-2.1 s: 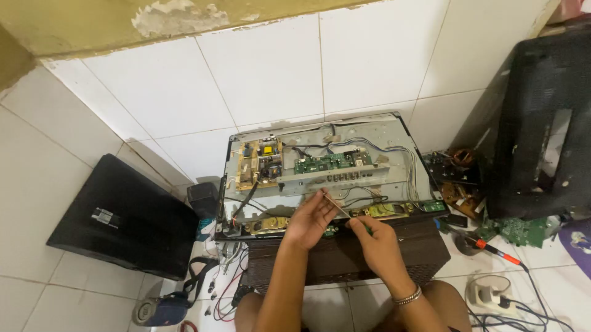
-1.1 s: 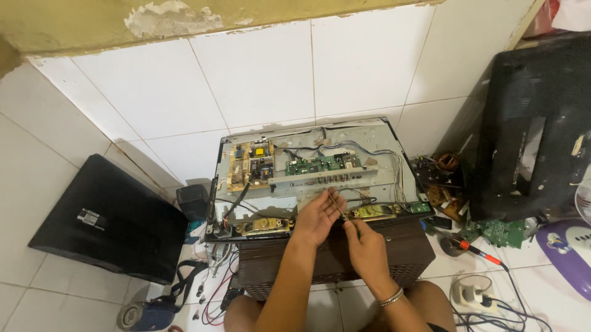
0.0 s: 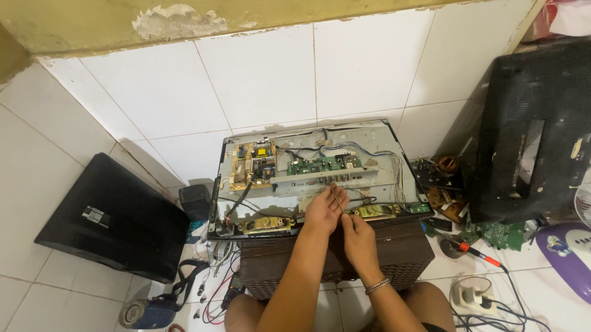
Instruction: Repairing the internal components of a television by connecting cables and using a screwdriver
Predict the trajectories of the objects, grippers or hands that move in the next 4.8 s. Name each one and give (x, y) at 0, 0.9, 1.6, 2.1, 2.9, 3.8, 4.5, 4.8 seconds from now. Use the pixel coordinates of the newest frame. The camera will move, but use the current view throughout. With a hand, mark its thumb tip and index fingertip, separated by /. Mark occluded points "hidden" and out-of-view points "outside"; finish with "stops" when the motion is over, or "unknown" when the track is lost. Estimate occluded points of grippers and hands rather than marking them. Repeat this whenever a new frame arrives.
right hand: (346, 215)/(346, 233) (345, 212)/(339, 222) (345, 214)/(338, 225) (344, 212)/(334, 221) stops

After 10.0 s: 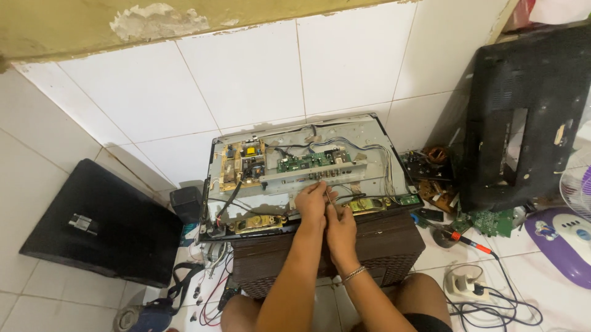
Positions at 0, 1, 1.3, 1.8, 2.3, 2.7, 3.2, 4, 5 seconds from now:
green-handled screwdriver: (330, 203) (325, 201) (325, 202) (326, 202) (332, 202) (338, 203) (339, 207) (340, 209) (340, 212)
left hand: (325, 180)/(323, 183) (329, 182)/(328, 184) (329, 184)/(327, 185) (329, 183)/(327, 186) (336, 185)/(331, 186) (338, 182)/(338, 189) (337, 183)/(341, 188) (345, 192)/(344, 194) (339, 197)/(340, 200)
right hand: (329, 205)/(330, 212) (334, 202)/(322, 214) (332, 202)/(321, 217) (335, 202)/(320, 216) (336, 205)/(329, 217) (345, 205)/(336, 216) (337, 208)/(334, 215) (347, 207)/(338, 217) (345, 203)/(338, 218)

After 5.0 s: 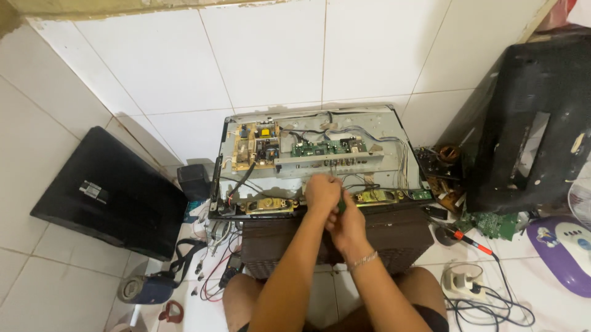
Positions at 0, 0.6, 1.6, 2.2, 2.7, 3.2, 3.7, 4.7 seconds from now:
left hand: (341, 183)/(341, 187) (346, 179)/(343, 182) (343, 176)/(341, 180) (311, 183)/(308, 179) (311, 182)/(307, 181) (309, 183)/(308, 181) (316, 166)/(316, 168) (327, 163)/(332, 165)
right hand: (346, 190)/(338, 204) (350, 194)/(341, 201) (342, 189)/(337, 205) (344, 187)/(330, 193) (345, 185)/(340, 190) (345, 183)/(341, 188) (337, 198)/(337, 194) (344, 195)/(341, 189)

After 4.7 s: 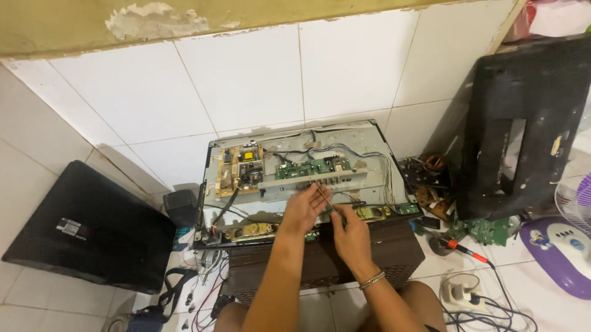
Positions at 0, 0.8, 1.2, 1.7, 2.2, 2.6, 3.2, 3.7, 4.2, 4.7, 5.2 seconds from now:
left hand: (316, 182)/(321, 184) (325, 186)/(331, 197) (321, 187)/(328, 191) (323, 186)/(327, 190) (328, 185)/(330, 185) stops

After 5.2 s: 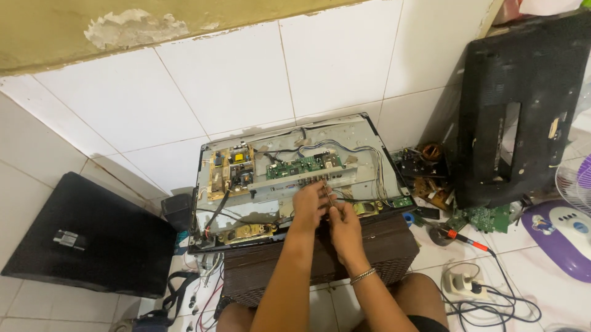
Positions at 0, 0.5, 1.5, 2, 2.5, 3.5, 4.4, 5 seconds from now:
left hand: (322, 181)/(325, 181) (321, 181)/(322, 183) (322, 181)/(324, 182) (321, 181)/(323, 183) (324, 181)/(324, 183) (328, 181)/(324, 186) (324, 181)/(320, 184) (316, 194)/(315, 196)
right hand: (335, 208)/(331, 209) (333, 208)/(328, 210) (334, 207)/(329, 208) (337, 207)/(331, 209) (332, 208)/(333, 194) (329, 200)/(324, 186) (326, 202)/(324, 190) (324, 198)/(323, 193)

